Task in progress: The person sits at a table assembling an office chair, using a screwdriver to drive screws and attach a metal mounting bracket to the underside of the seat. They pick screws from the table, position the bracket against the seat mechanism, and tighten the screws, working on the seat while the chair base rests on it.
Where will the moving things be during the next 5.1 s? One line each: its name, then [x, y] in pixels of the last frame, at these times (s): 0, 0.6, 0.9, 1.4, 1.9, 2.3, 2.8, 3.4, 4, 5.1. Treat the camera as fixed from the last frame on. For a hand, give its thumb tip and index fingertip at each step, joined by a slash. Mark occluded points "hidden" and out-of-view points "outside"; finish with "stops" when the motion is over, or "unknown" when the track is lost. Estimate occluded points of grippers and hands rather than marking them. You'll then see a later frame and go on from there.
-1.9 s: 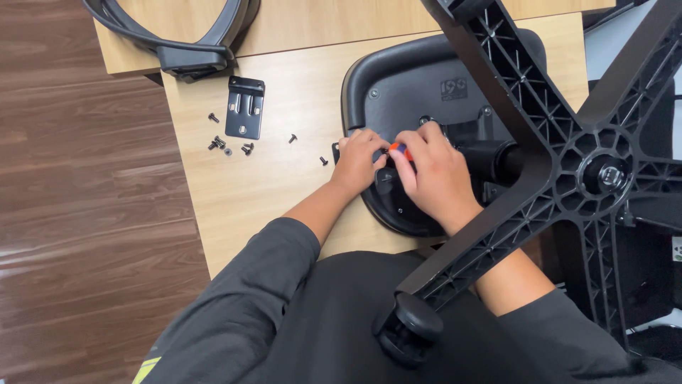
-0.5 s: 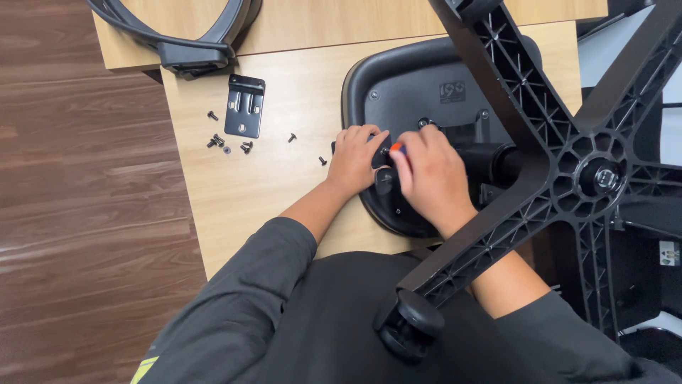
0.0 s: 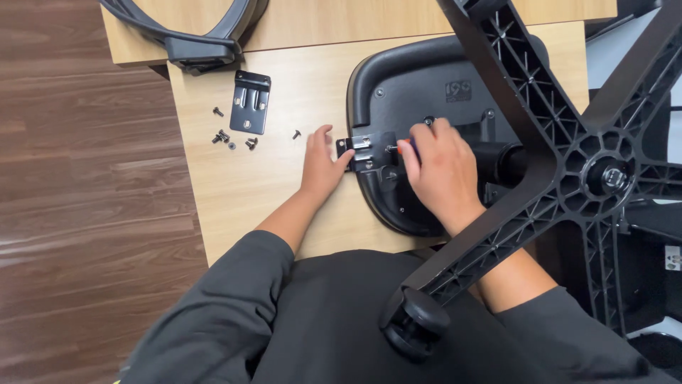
left hand: [352, 154]/[337, 126] [347, 152]/[342, 141] stops

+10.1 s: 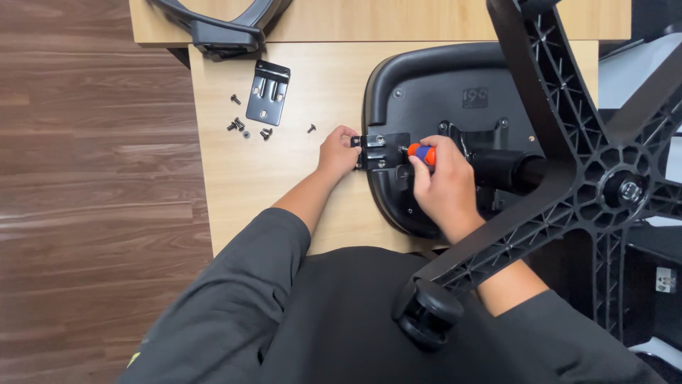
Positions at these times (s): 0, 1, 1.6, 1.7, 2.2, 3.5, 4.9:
orange and blue screwdriver: [420, 153] [437, 146] [439, 142] [439, 142] [429, 141] [395, 140] [414, 142]
small black screw: [311, 129] [313, 127] [380, 137] stops
left hand: [357, 150]/[355, 140] [315, 133]/[309, 125] [381, 142]/[382, 130] [382, 144]/[381, 133] [383, 146]/[380, 136] [378, 144]/[383, 136] [380, 143]/[386, 129]
right hand: [414, 158]/[425, 143] [433, 141]/[446, 132] [436, 139]/[449, 131] [437, 139]/[450, 131] [427, 139]/[440, 129] [390, 149]/[399, 127] [414, 144]/[425, 132]

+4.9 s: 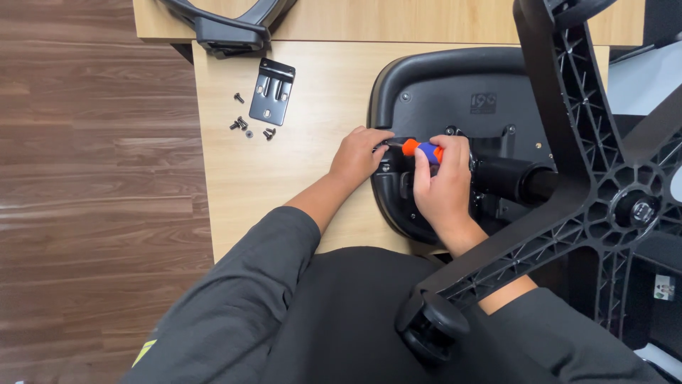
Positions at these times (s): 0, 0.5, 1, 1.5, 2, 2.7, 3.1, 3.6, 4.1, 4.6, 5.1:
orange and blue screwdriver: [421, 150] [415, 153] [411, 151] [407, 149] [422, 143] [422, 144] [418, 140] [412, 153] [409, 150] [422, 146] [413, 152]
small black screw: [383, 143] [384, 144] [386, 145] [386, 144] [389, 145] [399, 145] [385, 147] [387, 153] stops
left hand: [385, 148]/[392, 133] [384, 148]/[391, 131] [384, 149]/[393, 129] [382, 154]/[390, 127] [383, 159]/[390, 131] [384, 164]/[391, 132] [378, 166]/[387, 133] stops
right hand: [420, 152]/[433, 140] [408, 155]/[427, 145] [410, 154]/[423, 136] [403, 158]/[413, 141] [415, 147]/[434, 133] [417, 141]/[429, 133] [412, 135]/[429, 130] [411, 151]/[422, 137] [407, 155]/[412, 142] [416, 142]/[433, 134] [414, 156]/[421, 138]

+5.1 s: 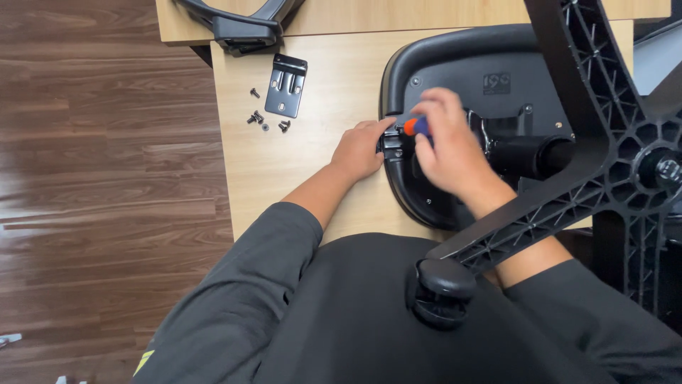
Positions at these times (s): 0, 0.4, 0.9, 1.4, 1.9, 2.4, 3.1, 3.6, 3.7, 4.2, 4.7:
orange and blue screwdriver: [417, 127] [417, 121] [417, 109] [415, 104] [422, 112] [413, 109] [412, 113] stops
left hand: [381, 155]/[394, 118] [400, 135]/[412, 103] [414, 118]/[426, 96] [411, 120]/[421, 96] [410, 122]/[417, 104] [407, 122]/[420, 103] [401, 124]/[412, 106] [402, 124]/[414, 105] [403, 123]/[413, 106] [401, 125]/[407, 111] [398, 125]/[408, 112]
right hand: [419, 131]/[424, 111] [415, 126]/[426, 104] [420, 120]/[421, 92] [421, 115]/[428, 89] [409, 113]/[437, 102] [410, 115]/[413, 97] [404, 119]/[416, 97] [404, 121]/[406, 101] [404, 119]/[409, 100] [402, 124]/[407, 100] [402, 129]/[405, 104]

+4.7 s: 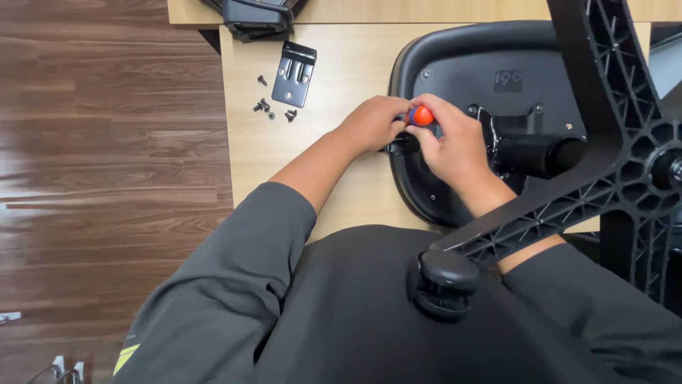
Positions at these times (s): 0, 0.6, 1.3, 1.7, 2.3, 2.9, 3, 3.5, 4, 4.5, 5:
orange and blue screwdriver: [419, 116] [416, 118] [408, 122] [463, 111] [470, 130] [457, 136] [458, 134] [450, 136] [458, 125] stops
small black screw: [262, 102] [262, 102] [262, 102] [262, 102] [262, 102] [262, 102] [262, 102] [262, 102] [260, 103] [258, 90] [399, 133]
left hand: [405, 127]/[415, 114] [404, 128]/[414, 114] [397, 134]/[407, 112] [356, 133]/[358, 117] [343, 146]/[343, 133] [340, 156]/[341, 144] [340, 156]/[340, 145] [297, 130]/[298, 122] [269, 109]/[260, 102] [266, 97]/[260, 94] [401, 144]/[400, 135]
right hand: [410, 130]/[414, 105] [409, 129]/[411, 106] [397, 128]/[406, 108] [454, 106]/[469, 93] [463, 126]/[481, 113] [456, 144]/[460, 124] [453, 144]/[461, 123] [444, 140]/[458, 122] [455, 125]/[468, 109] stops

